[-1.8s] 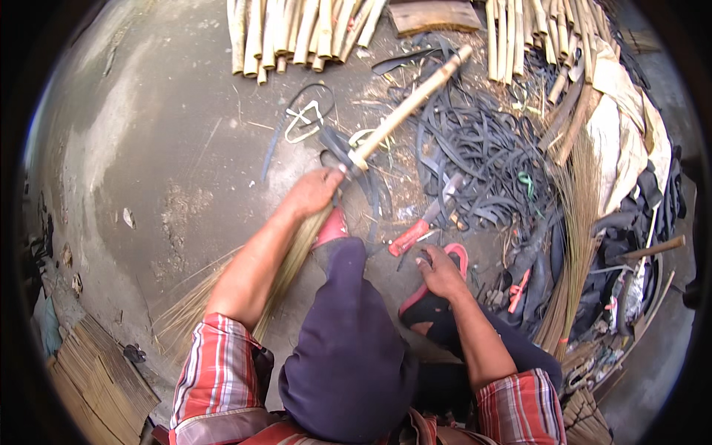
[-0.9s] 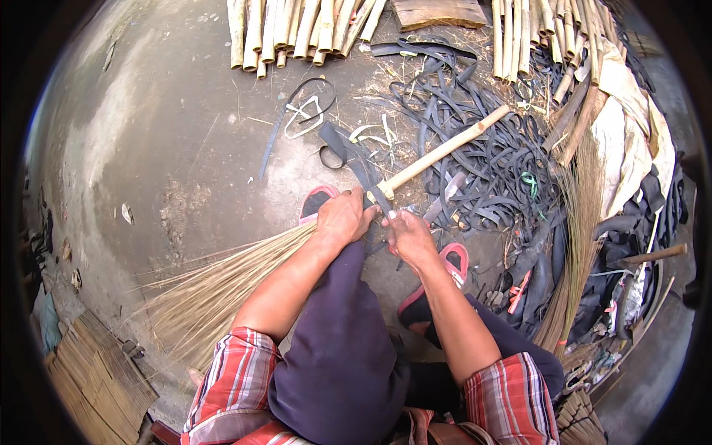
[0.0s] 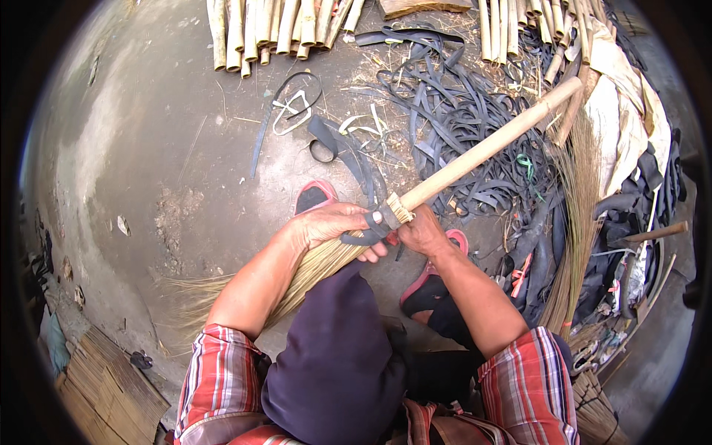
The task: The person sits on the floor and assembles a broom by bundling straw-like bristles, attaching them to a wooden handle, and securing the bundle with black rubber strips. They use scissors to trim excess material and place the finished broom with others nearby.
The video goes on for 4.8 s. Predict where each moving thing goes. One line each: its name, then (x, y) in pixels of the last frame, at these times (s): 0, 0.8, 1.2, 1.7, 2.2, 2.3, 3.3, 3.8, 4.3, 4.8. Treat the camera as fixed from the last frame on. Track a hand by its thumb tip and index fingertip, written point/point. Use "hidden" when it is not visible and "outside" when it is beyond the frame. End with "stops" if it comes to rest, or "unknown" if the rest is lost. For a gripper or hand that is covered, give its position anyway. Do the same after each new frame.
straw broom with bamboo handle: (362, 231) (351, 207) (353, 206) (354, 204) (355, 202) (356, 201) (348, 199) stops
red-handled knife: (427, 201) (427, 201) (427, 201) (427, 201) (426, 206) (427, 212) (401, 216) (399, 217) (398, 216) (407, 216)
black rubber strip: (376, 225) (369, 196) (371, 192) (367, 193) (371, 194) (373, 193) (371, 191) (367, 190) stops
left hand: (376, 215)/(384, 234) (373, 209)/(359, 195) (373, 202)/(350, 192) (372, 202)/(349, 193) (372, 214)/(361, 189) (373, 213)/(359, 188) (370, 208)/(352, 192) (366, 211)/(350, 191) (365, 208)/(348, 187) (362, 209)/(343, 188)
right hand: (389, 215)/(390, 214) (386, 200)/(392, 200) (371, 216)/(380, 216) (380, 201)/(388, 198) (406, 217)/(431, 214) (413, 218)/(429, 217) (407, 239)/(417, 240) (402, 241)/(412, 241) (408, 235)/(418, 232) (406, 230)/(413, 230)

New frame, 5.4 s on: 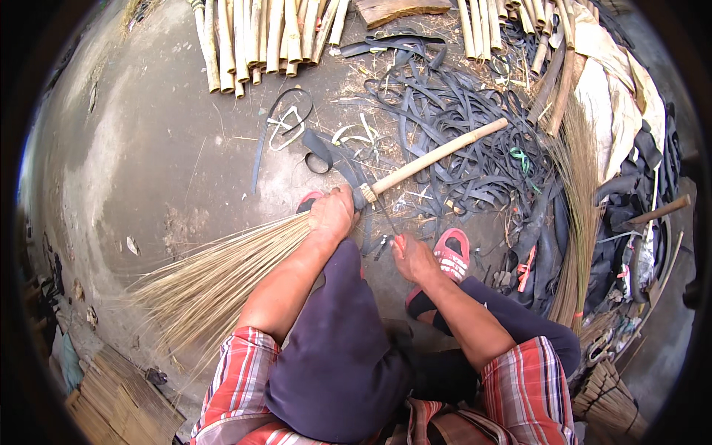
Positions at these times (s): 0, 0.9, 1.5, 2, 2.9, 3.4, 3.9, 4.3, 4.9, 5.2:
straw broom with bamboo handle: (339, 206) (344, 210) (342, 208) (340, 210) (342, 210) (343, 209) (345, 214) (352, 225) (347, 216) (353, 212)
red-handled knife: (390, 222) (400, 217) (397, 221) (400, 219) (392, 221) (390, 212) (444, 201) stops
black rubber strip: (358, 197) (362, 200) (360, 200) (357, 201) (356, 201) (358, 200) (366, 202) (374, 210) (372, 201) (371, 196)
thin black rubber strip: hidden hidden hidden hidden hidden hidden hidden (400, 122) (347, 205) (385, 241)
left hand: (359, 216)/(341, 198) (364, 219)/(343, 201) (364, 216)/(342, 198) (368, 215)/(343, 199) (366, 216)/(346, 194) (368, 210)/(352, 186) (348, 231)/(334, 209) (353, 238)/(344, 219) (349, 231)/(339, 211) (352, 240)/(357, 217)
right hand: (396, 243)/(406, 240) (399, 233)/(407, 229) (397, 237)/(405, 235) (396, 239)/(405, 236) (394, 236)/(404, 234) (392, 239)/(400, 234) (356, 220)/(361, 224) (386, 139)/(380, 148) (358, 223)/(359, 216) (397, 269)/(396, 265)

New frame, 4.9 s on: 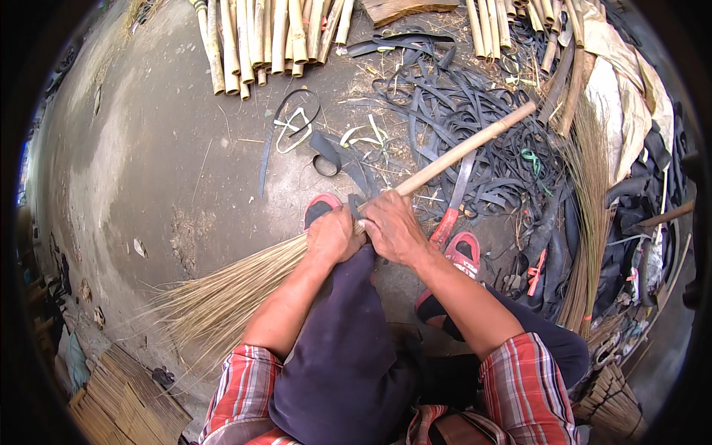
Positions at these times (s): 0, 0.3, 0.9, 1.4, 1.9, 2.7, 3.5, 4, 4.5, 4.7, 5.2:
straw broom with bamboo handle: (356, 219) (362, 217) (362, 203) (361, 205) (360, 207) (366, 213) (365, 219) (370, 212) (368, 206) (365, 203) (376, 204)
black rubber strip: (382, 205) (381, 199) (379, 188) (380, 187) (384, 189) (397, 193) (397, 195) (398, 196) (395, 192) (392, 187) (401, 191)
thin black rubber strip: (356, 209) (395, 245) (397, 283) stops
black rubber strip: hidden hidden hidden (491, 206) (372, 193) (385, 220) (372, 202) (382, 209) (371, 202) (374, 207) (382, 204)
left hand: (359, 234)/(348, 215) (361, 245)/(367, 221) (365, 224)/(347, 199) (367, 224)/(347, 197) (371, 222)/(345, 184) (373, 233)/(367, 208) (379, 231)/(364, 214) (379, 223)/(362, 197) (367, 213)/(356, 205) (360, 213)/(354, 204) (380, 230)/(366, 201)
right hand: (367, 227)/(368, 220) (406, 273)/(406, 268) (514, 253)/(518, 258) (489, 215)/(485, 219) (372, 199)/(370, 210) (402, 240)/(400, 243) (367, 197)/(375, 200) (390, 220)/(387, 230) (377, 214)/(375, 231) (385, 225)/(383, 238) (384, 207)/(385, 220)

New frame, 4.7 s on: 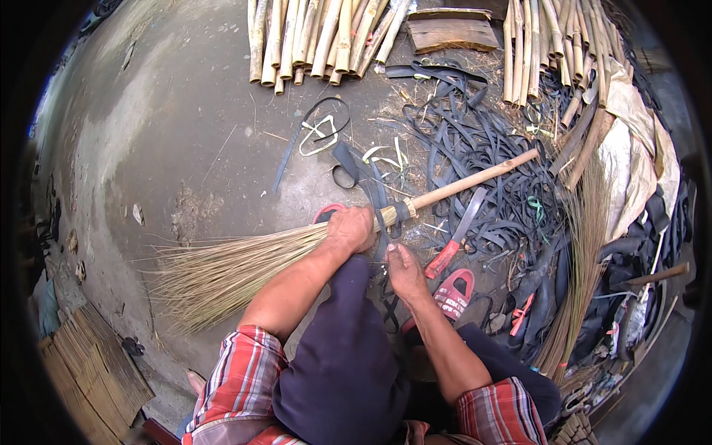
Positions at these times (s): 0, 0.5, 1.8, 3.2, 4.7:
straw broom with bamboo handle: (373, 220) (384, 224) (384, 230) (380, 228) (373, 227)
black rubber strip: (402, 210) (410, 215) (412, 220) hidden hidden
left hand: (366, 229)/(363, 220) (383, 249)/(375, 218) (391, 242)/(372, 225) (386, 242)/(372, 223) (379, 242)/(366, 213)
right hand: (390, 245)/(386, 257) (392, 228)/(389, 240) (400, 239)/(392, 247) (392, 223)/(387, 213) (346, 132)/(350, 128)

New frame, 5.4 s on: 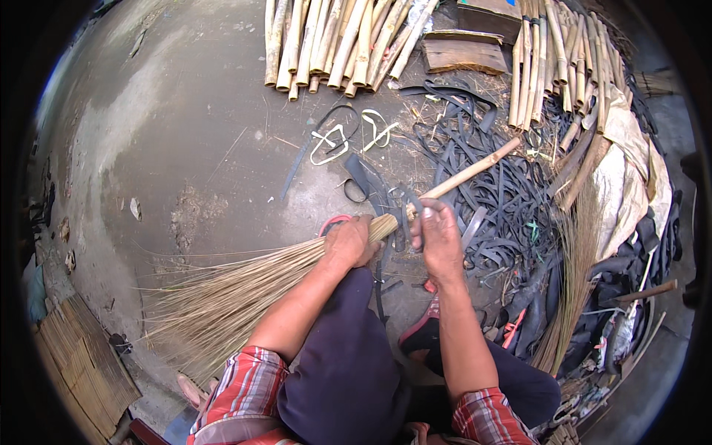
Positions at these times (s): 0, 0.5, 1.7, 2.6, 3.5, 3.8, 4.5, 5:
straw broom with bamboo handle: (378, 228) (373, 228) (380, 235) (378, 236) (385, 244) (377, 232) (375, 227) (391, 259)
black rubber strip: hidden (398, 214) (405, 223) (401, 227) (409, 231) (404, 222) (401, 219) (427, 242)
black rubber strip: (398, 220) (393, 216) (401, 226) (391, 232) (405, 233) (400, 224) (398, 220) (420, 245)
short black rubber strip: (409, 202) (383, 224) (385, 238) (381, 241) (388, 239) (384, 233) (383, 234) (392, 258)
left hand: (381, 247)/(367, 221) (372, 245)/(362, 210) (381, 258)/(372, 236) (377, 254)/(371, 231) (381, 260)/(372, 232) (377, 247)/(367, 220) (377, 238)/(361, 223) (391, 255)/(394, 258)
right hand: (426, 210)/(423, 201) (391, 230)/(387, 229) (400, 243)/(402, 240) (388, 246)/(385, 256) (393, 243)/(389, 251) (391, 245)/(386, 252) (395, 260)/(390, 275) (409, 263)/(406, 264)

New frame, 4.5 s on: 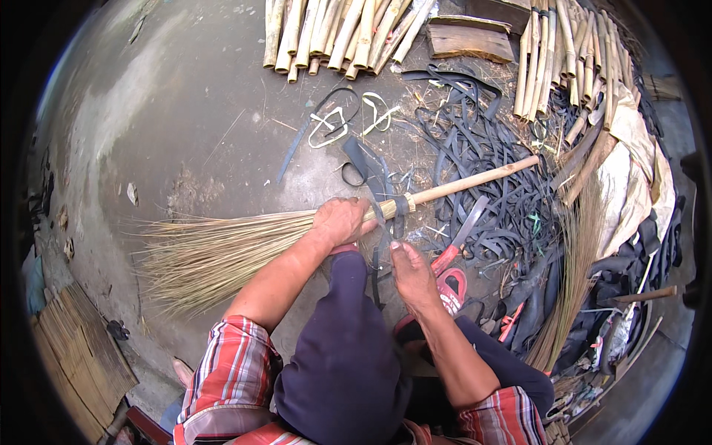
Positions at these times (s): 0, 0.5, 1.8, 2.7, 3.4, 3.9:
straw broom with bamboo handle: (373, 212) (388, 246) (370, 224) (366, 214) (367, 219) (366, 165)
black rubber strip: (400, 205) (425, 230) (403, 210) (389, 194) (397, 203) (389, 193)
black rubber strip: (397, 206) (419, 233) (397, 213) (382, 201) (393, 207) (385, 190)
short black rubber strip: (380, 220) (389, 245) (383, 225) (373, 211) (374, 216) (371, 171)
left hand: (375, 223)/(359, 208) (388, 242)/(392, 245) (381, 235)/(365, 213) (377, 219)/(357, 203) (369, 237)/(370, 206) (354, 159)/(348, 164)
right hand: (392, 247)/(387, 263) (406, 250)/(404, 251) (392, 234)/(398, 235) (377, 229)/(387, 221) (405, 218)/(407, 186) (375, 200)/(395, 190)

